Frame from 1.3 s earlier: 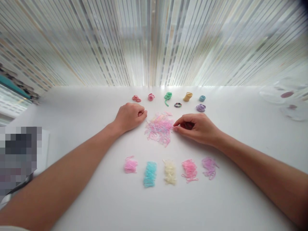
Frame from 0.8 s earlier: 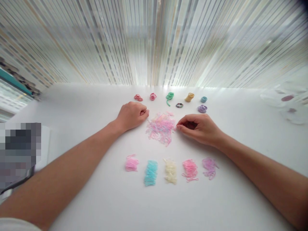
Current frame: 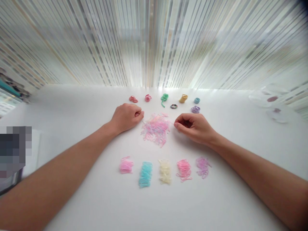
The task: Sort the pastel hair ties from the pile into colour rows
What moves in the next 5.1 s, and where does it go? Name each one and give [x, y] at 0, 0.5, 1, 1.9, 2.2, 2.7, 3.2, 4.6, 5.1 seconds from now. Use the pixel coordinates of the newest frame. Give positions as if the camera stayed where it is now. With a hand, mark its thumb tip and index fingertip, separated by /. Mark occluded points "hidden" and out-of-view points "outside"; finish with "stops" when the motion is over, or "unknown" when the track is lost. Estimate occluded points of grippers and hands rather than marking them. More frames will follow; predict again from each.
right hand: [175, 126]/[176, 129] [174, 125]/[176, 129] [175, 124]/[177, 129] [174, 124]/[177, 129] [174, 125]/[176, 129] [174, 125]/[175, 128] [175, 127]/[174, 128] [176, 129]/[176, 127] [175, 133]/[176, 133]

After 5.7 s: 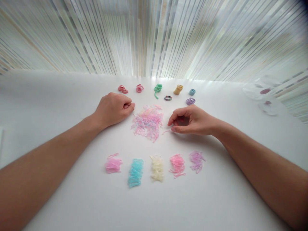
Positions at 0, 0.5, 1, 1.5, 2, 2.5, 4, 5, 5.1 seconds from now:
light pink hair tie: [168, 130] [165, 134] [166, 133] [152, 136] [120, 156] [125, 152] [121, 157] hidden hidden
left hand: [130, 105]/[120, 109] [131, 106]/[123, 111] [131, 106]/[122, 110] [133, 105]/[127, 112] [134, 106]/[133, 110] [134, 106]/[133, 111] [133, 105]/[133, 111] [133, 104]/[121, 109] [132, 104]/[121, 108]
right hand: [171, 132]/[168, 129] [168, 134]/[170, 134] [168, 136]/[170, 134] [152, 136]/[152, 138] [126, 155]/[123, 158] [133, 146]/[131, 151] [131, 151]/[130, 158] [189, 157]/[186, 163] [190, 160]/[187, 166]

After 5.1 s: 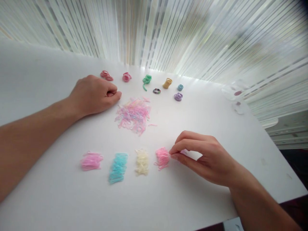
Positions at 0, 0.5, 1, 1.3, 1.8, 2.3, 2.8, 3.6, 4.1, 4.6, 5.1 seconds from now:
pale pink hair tie: [153, 125] [153, 125] [153, 125] [153, 125] [153, 125] [153, 125] [152, 126] [156, 131] [154, 133] [158, 132] [106, 147]
left hand: [117, 94]/[103, 98] [116, 94]/[103, 97] [116, 94]/[103, 96] [116, 94]/[103, 96] [116, 94]/[104, 97] [117, 95]/[104, 100] [118, 96]/[106, 101] [117, 95]/[105, 101] [116, 95]/[105, 101] [119, 96]/[112, 103] [120, 97]/[117, 102]
right hand: [175, 153]/[172, 159] [174, 163]/[170, 169] [179, 156]/[181, 161] [173, 171]/[173, 177] [170, 168]/[170, 175] [176, 146]/[174, 149] [159, 127]/[158, 128] [161, 128]/[162, 132] [161, 131]/[162, 134] [162, 133]/[166, 134] [119, 142]/[124, 150]

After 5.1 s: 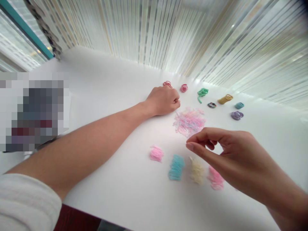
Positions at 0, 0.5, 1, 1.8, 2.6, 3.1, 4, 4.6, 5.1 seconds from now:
pale pink hair tie: [184, 144] [160, 150] hidden hidden hidden hidden hidden hidden hidden
coral pink hair tie: hidden hidden hidden hidden [206, 125] [211, 124] [213, 126] [216, 125] [218, 124]
left hand: [175, 102]/[170, 106] [176, 102]/[173, 105] [176, 102]/[172, 105] [175, 101]/[165, 101] [174, 101]/[166, 105] stops
right hand: [188, 143]/[189, 151] [169, 149]/[164, 154] [176, 147]/[172, 152] [210, 126]/[208, 126] [208, 127]/[207, 130] [219, 127]/[216, 131] [223, 127]/[215, 129] [226, 126]/[219, 128] [227, 127]/[222, 128]

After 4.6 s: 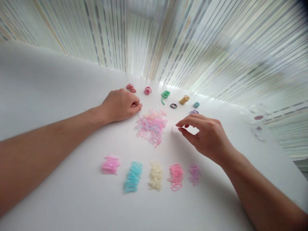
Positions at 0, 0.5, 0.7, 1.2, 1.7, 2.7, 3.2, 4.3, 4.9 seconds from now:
coral pink hair tie: [175, 126] [176, 125] [170, 139] [170, 139] [170, 140] [177, 179] hidden hidden hidden
right hand: [183, 126]/[177, 129] [184, 127]/[179, 129] [178, 136]/[174, 139] [179, 140]/[178, 141] [177, 139]/[178, 144] [189, 180]/[193, 190] [192, 176]/[193, 186] [174, 127]/[169, 126] [175, 132]/[173, 130]

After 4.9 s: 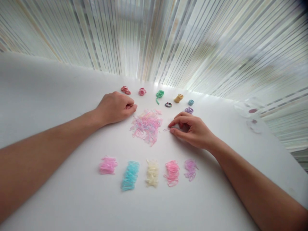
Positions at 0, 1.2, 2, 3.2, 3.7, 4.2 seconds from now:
lilac hair tie: [167, 130] [171, 132] [190, 155] [193, 157] hidden hidden
right hand: [171, 130]/[169, 129] [173, 132]/[174, 133] [192, 152]/[195, 154] [192, 155]/[194, 156] [174, 124]/[169, 119] [165, 118]/[161, 117]

